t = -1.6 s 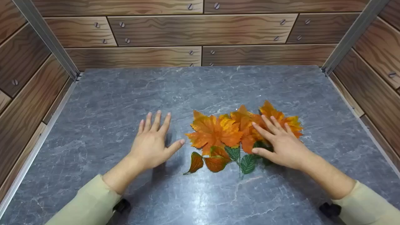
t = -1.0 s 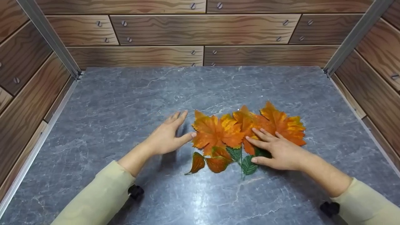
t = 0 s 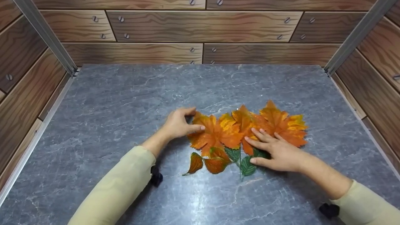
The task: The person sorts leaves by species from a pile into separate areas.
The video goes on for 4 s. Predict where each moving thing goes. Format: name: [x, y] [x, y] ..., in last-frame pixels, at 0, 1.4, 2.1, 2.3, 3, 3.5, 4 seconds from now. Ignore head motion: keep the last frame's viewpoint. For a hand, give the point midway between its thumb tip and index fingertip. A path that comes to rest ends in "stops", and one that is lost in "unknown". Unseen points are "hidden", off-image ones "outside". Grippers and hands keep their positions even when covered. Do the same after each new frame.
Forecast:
left hand: [206, 120] [210, 126] [211, 125] [209, 123] [208, 128] [207, 125] [208, 121]

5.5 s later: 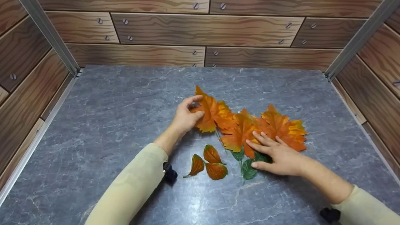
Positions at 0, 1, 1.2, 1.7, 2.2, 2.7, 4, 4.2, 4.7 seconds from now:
orange maple leaf: [211, 112] [153, 86] [141, 86] [130, 94] [132, 100] [131, 103] stops
left hand: [209, 108] [152, 86] [142, 86] [132, 89] [133, 97] [133, 102] [133, 100] [131, 100] [129, 98]

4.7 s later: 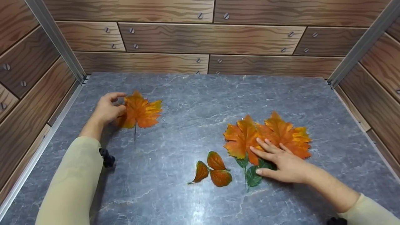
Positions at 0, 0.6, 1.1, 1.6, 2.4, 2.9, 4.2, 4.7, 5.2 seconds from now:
orange maple leaf: [243, 137] [243, 137] [243, 137] [243, 137] [244, 139] [243, 138] [225, 116] [230, 114] [229, 101]
small green leaf: [242, 162] [242, 162] [242, 162] [242, 162] [242, 162] [242, 162] hidden hidden [221, 135]
left hand: [134, 105] [161, 100] [211, 118] [232, 129] [241, 135] [239, 134] [227, 112] [232, 110] [227, 99]

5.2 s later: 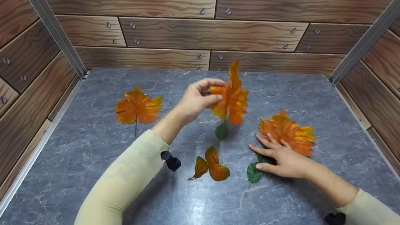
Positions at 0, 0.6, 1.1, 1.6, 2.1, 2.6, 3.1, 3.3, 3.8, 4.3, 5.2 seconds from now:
orange maple leaf: [231, 97] [190, 81] [177, 96] [182, 101] [186, 103] stops
left hand: [228, 95] [191, 78] [177, 91] [179, 101] [183, 102] [185, 106] [186, 107] [185, 107] [180, 108] [191, 121] unknown

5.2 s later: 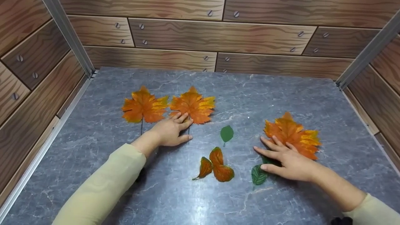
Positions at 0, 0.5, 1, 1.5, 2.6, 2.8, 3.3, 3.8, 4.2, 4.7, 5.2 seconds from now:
orange maple leaf: [291, 136] [291, 136] [288, 136] [283, 137] [294, 123] [297, 113] [264, 100] [246, 106] [242, 109] stops
right hand: [261, 158] [280, 138] [303, 135] [299, 142] [307, 125] [316, 109] [278, 102] [260, 109] [255, 113] [254, 115] [258, 114]

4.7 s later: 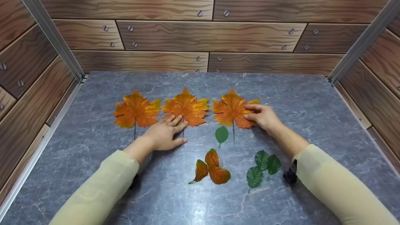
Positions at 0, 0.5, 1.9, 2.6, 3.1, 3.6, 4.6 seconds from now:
dark green veined leaf: [273, 164] [273, 164] [274, 164] [276, 163] [276, 163] [273, 162] [282, 132]
right hand: [248, 114] [253, 113] [275, 164] [276, 163] [277, 163] [274, 162] [287, 126]

